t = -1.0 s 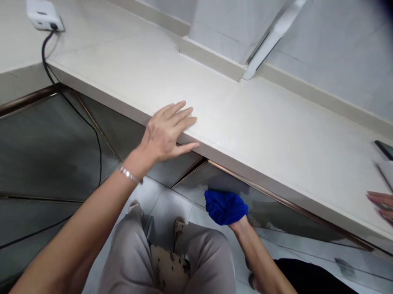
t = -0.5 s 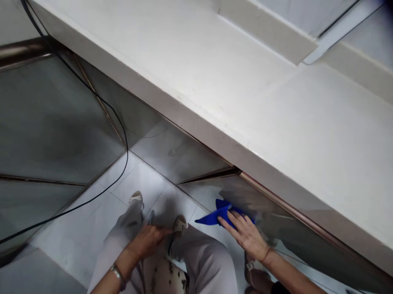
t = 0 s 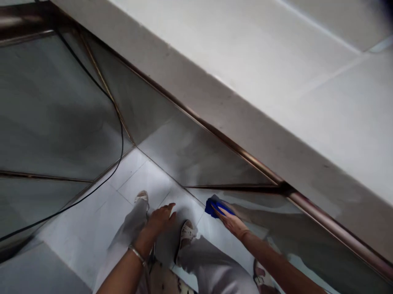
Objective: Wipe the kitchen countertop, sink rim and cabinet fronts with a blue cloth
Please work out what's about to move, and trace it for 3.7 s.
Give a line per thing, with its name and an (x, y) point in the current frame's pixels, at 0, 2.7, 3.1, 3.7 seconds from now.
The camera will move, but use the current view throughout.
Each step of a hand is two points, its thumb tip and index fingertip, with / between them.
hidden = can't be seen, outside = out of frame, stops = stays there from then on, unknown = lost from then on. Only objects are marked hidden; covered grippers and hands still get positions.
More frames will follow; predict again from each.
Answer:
blue cloth: (216, 207) (229, 224) (244, 228) (212, 208)
left hand: (173, 213)/(174, 205) (167, 212)/(168, 205) stops
right hand: (220, 222)/(211, 222) (227, 224)/(220, 224) (255, 247)/(238, 232) (209, 218)/(203, 216)

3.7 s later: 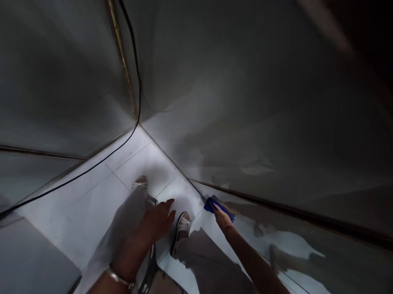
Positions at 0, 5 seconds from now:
blue cloth: (217, 207) outside
right hand: (212, 217)/(205, 214) outside

